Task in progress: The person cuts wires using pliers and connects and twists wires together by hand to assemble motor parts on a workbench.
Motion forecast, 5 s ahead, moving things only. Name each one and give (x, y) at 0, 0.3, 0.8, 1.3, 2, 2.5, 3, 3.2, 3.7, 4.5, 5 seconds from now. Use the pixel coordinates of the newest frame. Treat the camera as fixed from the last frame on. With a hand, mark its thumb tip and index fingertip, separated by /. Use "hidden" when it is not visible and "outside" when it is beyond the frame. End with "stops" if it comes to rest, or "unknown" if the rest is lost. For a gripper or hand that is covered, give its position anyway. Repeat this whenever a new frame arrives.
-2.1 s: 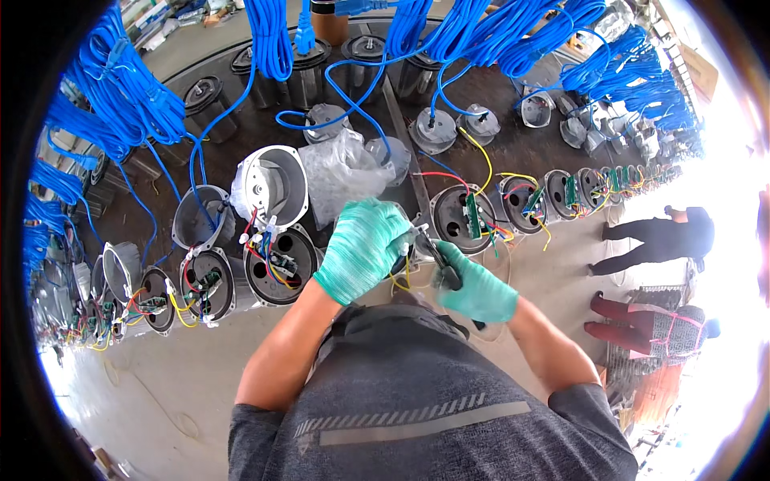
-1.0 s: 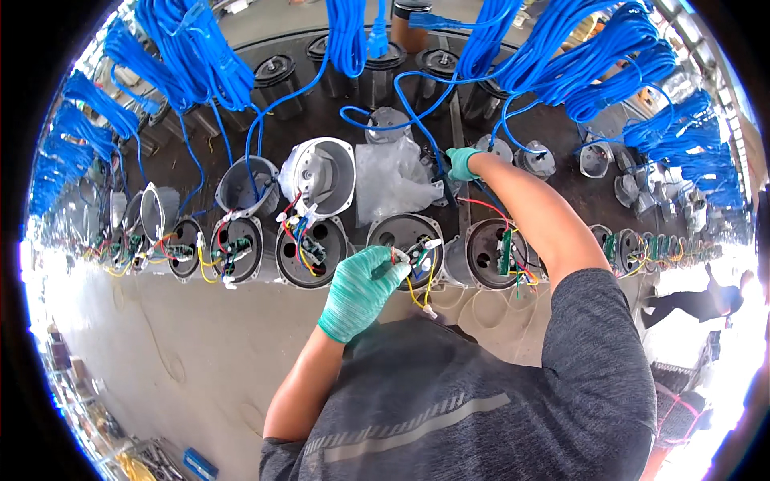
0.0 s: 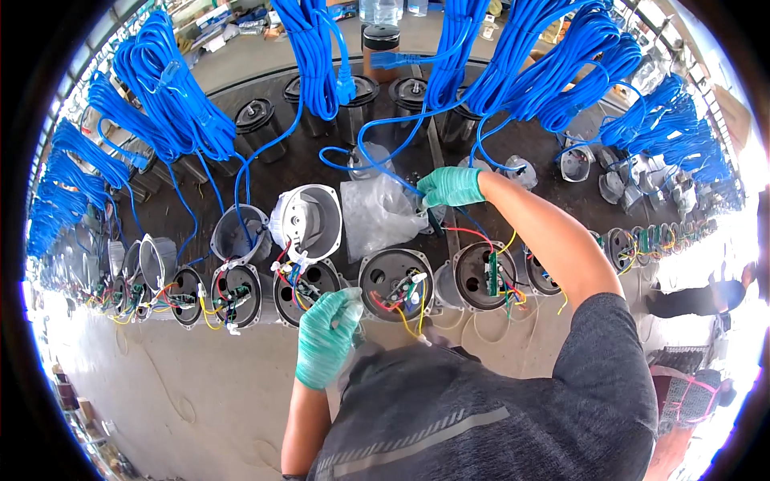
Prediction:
silver motor cover with red lead: (369, 162) (369, 162) (369, 162) (366, 163) (375, 189) (429, 137) (384, 216) (373, 226) (370, 243) (372, 230) (367, 193)
blue power cable: (351, 167) (351, 167) (369, 164) (385, 151) (348, 119) (313, 134) hidden hidden hidden hidden (369, 190)
blue power cable: (403, 182) (449, 153) (458, 146) (475, 154) (426, 167) stops
left hand: (358, 307)/(358, 293) (366, 249)/(365, 230) (351, 149)/(345, 150) (348, 172)/(332, 165) (281, 39)/(301, 64) (275, 148)/(265, 128) (348, 264)/(327, 199) (354, 273)/(329, 202) (342, 281)/(325, 219) (336, 262)/(317, 207) (325, 200)/(328, 179)
right hand: (424, 208)/(422, 203) (447, 172)/(450, 185) (448, 159)/(456, 169) (461, 169)/(470, 180) (406, 201)/(390, 165) (431, 174)/(422, 159) (381, 303)/(360, 297) (399, 260)/(400, 215) (452, 223)/(420, 221) (451, 283)/(448, 247) (412, 246)/(421, 238)

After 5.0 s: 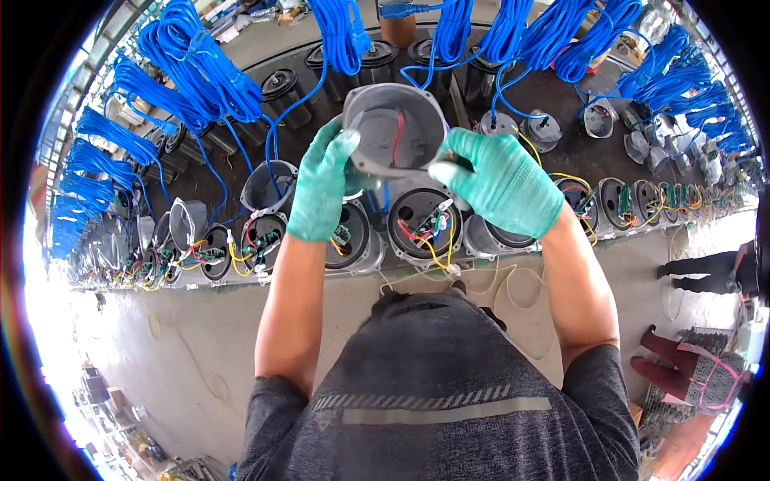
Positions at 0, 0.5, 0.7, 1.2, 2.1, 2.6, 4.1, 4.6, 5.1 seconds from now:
silver motor cover with red lead: (393, 130) (390, 122) (393, 122) (379, 128) (437, 156) (448, 163) (455, 167) stops
bunch of colored motor wires: (431, 243) (431, 243) (431, 243) (436, 249) (447, 246) stops
left hand: (352, 131)/(355, 120) (392, 165)/(400, 148) (377, 164)/(394, 151) (388, 170)/(398, 158) (439, 217)/(451, 207) (449, 221)/(453, 213) (449, 238)/(453, 217) (447, 231)/(453, 216) (445, 230)/(450, 217)
right hand: (438, 169)/(447, 164) (386, 159)/(389, 146) (378, 149)/(377, 137) (408, 231)/(417, 220) (473, 233)/(465, 220) (474, 246)/(464, 229) (464, 233)/(463, 221) (464, 227)/(462, 236) (462, 230)/(465, 227)

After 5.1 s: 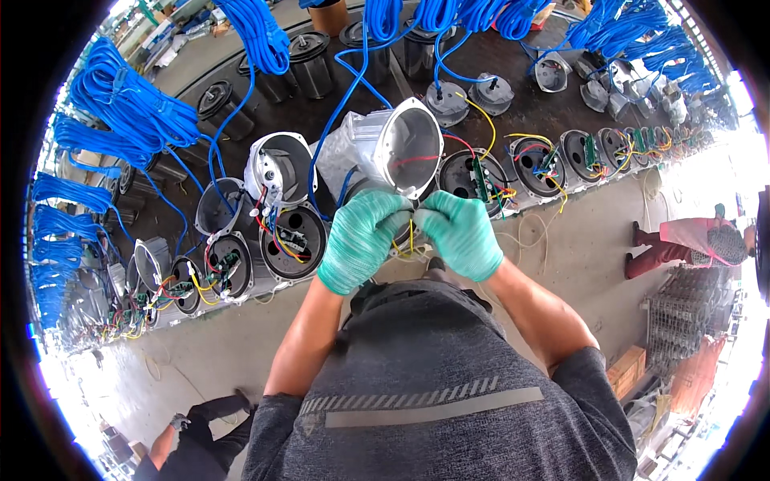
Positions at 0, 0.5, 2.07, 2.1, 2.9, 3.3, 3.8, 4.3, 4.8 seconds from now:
black-handled pliers: hidden hidden (416, 135) (418, 134) (426, 127) (440, 109) (430, 94) stops
silver motor cover with red lead: (401, 148) (400, 150) (408, 167) (408, 168) (402, 170) (404, 167) (404, 166) (405, 162) (402, 158)
clear plastic bag: (337, 154) (337, 154) (337, 154) (337, 154) (337, 154) (337, 154) (358, 153) (406, 113) (396, 121)
grey metal motor cover: hidden hidden (396, 141) (396, 140) (424, 127) (422, 119) hidden hidden hidden
left hand: (401, 216)/(403, 201) (399, 216)/(401, 202) (411, 246)/(417, 223) (410, 247)/(416, 224) (408, 242)/(413, 219) (410, 239)/(413, 217) (411, 240)/(413, 221) (415, 234)/(414, 214) (411, 230)/(411, 211)
right hand: (418, 213)/(421, 208) (420, 222)/(425, 212) (400, 144)/(376, 119) (400, 145)/(376, 120) (405, 117)/(402, 109) (431, 127)/(430, 133) (396, 144)/(391, 142) (417, 105)/(420, 103) (413, 124)/(409, 124)

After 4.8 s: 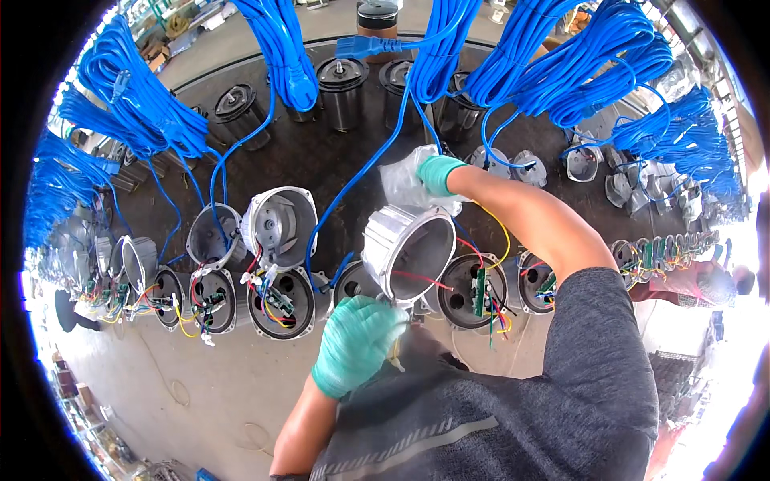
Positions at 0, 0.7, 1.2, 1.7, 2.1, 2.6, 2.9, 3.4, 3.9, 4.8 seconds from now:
black-handled pliers: (458, 163) (458, 163) (458, 163) (458, 163) (458, 163) (468, 161) (582, 266) (443, 345) (429, 342) (464, 371)
clear plastic bag: (415, 180) (435, 184) stops
left hand: (400, 328)/(406, 313) (396, 315)/(401, 302) (397, 313)/(402, 301) (396, 315)/(400, 302) (392, 319)/(398, 309) (389, 318)/(393, 310) (394, 313)/(404, 304) (397, 312)/(405, 303) (398, 313)/(405, 301) (393, 308)/(401, 296)
right hand: (431, 187)/(427, 185) (446, 314)/(449, 302) (420, 316)/(424, 304) (424, 311)/(426, 302) (486, 189)/(487, 185) (483, 167)/(493, 155) (568, 291)/(572, 273) (440, 379)/(454, 325) (421, 372)/(431, 314) (459, 402)/(456, 337)

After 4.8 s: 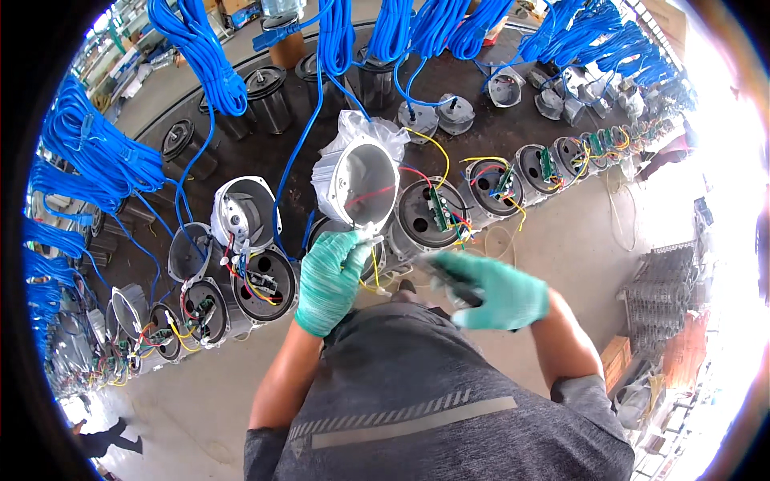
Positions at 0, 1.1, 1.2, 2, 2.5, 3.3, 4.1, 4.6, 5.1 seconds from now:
black-handled pliers: (451, 283) (484, 170) (485, 171) (493, 171) stops
left hand: (364, 250)/(367, 235) (356, 254)/(358, 241) (355, 252)/(358, 240) (335, 231)/(347, 229) (372, 238)/(355, 231) (360, 265)/(370, 246) (367, 269)/(363, 263) stops
right hand: (459, 315)/(430, 254) (487, 191)/(479, 153) (485, 190)/(480, 152) (379, 296)/(369, 279) (367, 281)/(363, 266) (380, 266)/(387, 254) (400, 207)/(407, 197) (391, 248)/(384, 250) (383, 260)/(382, 252)

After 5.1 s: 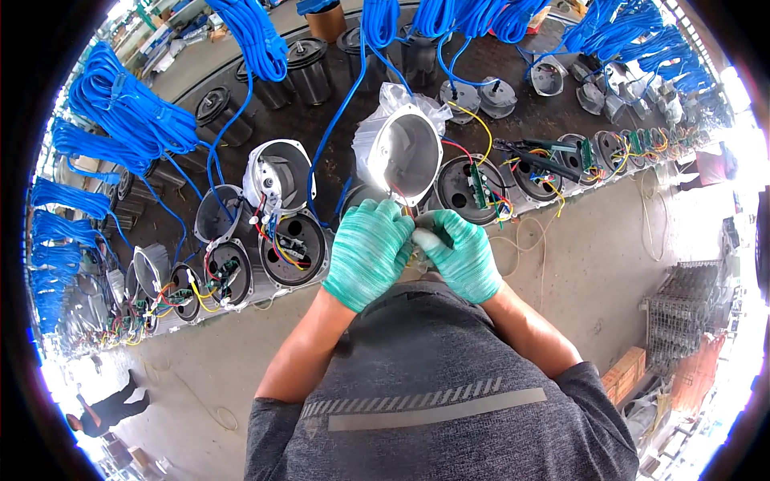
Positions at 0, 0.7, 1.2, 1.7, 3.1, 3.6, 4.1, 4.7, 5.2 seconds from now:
clear plastic bag: (409, 103) (409, 103) (409, 103) (409, 103) (409, 103) (409, 103) (390, 125) (405, 103) (405, 103)
bunch of colored motor wires: (410, 231) (411, 243) (411, 241) (412, 236) (409, 237) (406, 251) (412, 256) (410, 251) (412, 245)
left hand: (406, 242)/(403, 230) (409, 238)/(412, 211) (408, 230)/(411, 214) (405, 230)/(409, 213) (402, 231)/(405, 213) (405, 238)/(405, 221) (415, 240)/(414, 223) (410, 235)/(412, 216) (411, 236)/(411, 212)
right hand: (418, 232)/(417, 224) (421, 225)/(420, 215) (419, 220)/(424, 217) (432, 228)/(422, 208) (432, 228)/(418, 215) (443, 118)/(436, 114) (407, 133)/(399, 132) (436, 74)/(439, 71) (443, 227)/(441, 212)

